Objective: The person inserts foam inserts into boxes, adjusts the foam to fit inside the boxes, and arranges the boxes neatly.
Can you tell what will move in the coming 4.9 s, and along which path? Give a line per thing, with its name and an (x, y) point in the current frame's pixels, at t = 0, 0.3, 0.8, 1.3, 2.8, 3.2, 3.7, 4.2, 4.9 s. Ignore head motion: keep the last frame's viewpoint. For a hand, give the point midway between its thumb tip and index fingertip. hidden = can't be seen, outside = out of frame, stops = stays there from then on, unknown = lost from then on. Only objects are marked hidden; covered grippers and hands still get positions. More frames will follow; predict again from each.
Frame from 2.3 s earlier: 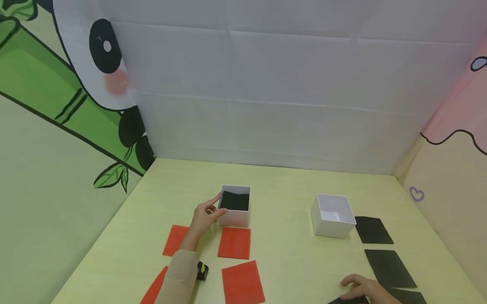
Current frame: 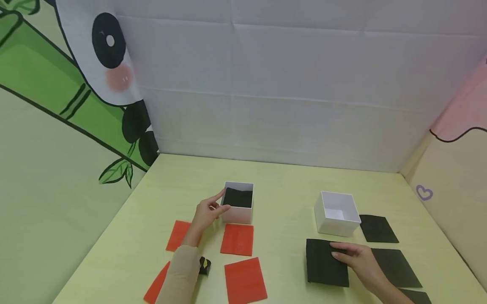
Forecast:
black foam sheet: (326, 263) (319, 248) (300, 228) (282, 219) (247, 189) (241, 189) stops
right hand: (322, 247) (317, 236) (302, 218) (285, 211) (251, 183) (244, 182) (242, 185) (235, 187) (238, 186)

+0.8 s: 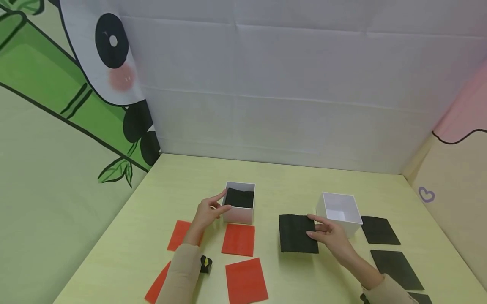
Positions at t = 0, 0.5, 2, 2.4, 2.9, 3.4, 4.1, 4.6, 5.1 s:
black foam sheet: (298, 234) (280, 224) (245, 193) (239, 192) stops
right hand: (300, 224) (283, 216) (249, 186) (242, 185) (240, 188) (233, 189) (236, 188) (237, 194) (236, 199)

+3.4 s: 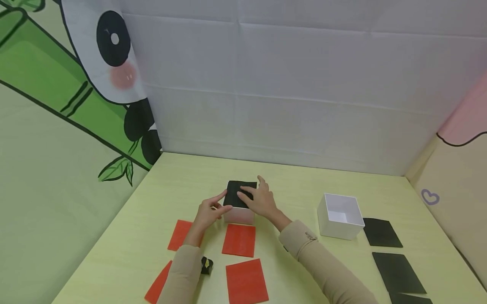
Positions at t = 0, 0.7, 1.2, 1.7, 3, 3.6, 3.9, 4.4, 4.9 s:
right hand: (234, 190) (237, 189) (238, 194) (237, 200) (238, 202) (248, 200) (253, 203) (262, 210) (274, 216)

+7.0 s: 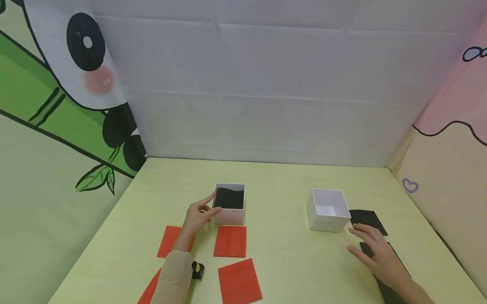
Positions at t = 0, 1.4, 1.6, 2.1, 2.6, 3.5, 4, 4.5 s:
right hand: (340, 239) (359, 215) (358, 215) (359, 215) (358, 215) (356, 217) (358, 216) (361, 217)

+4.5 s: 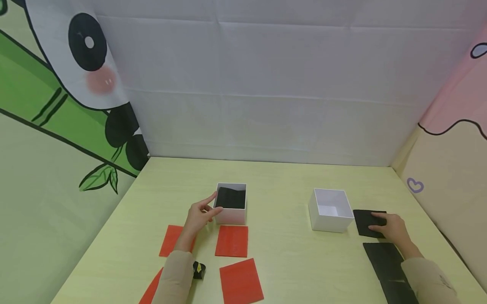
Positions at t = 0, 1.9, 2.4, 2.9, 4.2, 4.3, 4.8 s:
black foam sheet: (370, 223) hidden (384, 254) (374, 259) (328, 248) (324, 246) (305, 243)

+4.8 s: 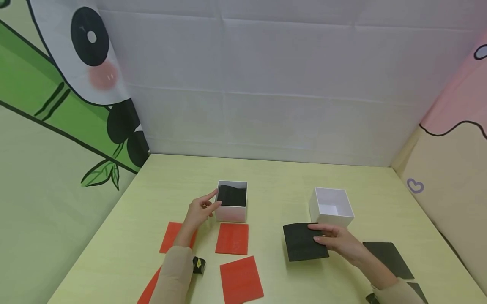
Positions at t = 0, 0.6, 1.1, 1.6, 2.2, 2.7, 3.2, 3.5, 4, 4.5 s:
black foam sheet: (305, 241) (291, 230) (281, 221) (268, 212) (256, 201) (246, 195) (233, 189) (230, 188) (231, 189) (231, 195)
right hand: (302, 232) (291, 223) (281, 215) (269, 206) (258, 196) (249, 189) (236, 183) (232, 182) (232, 183) (234, 186)

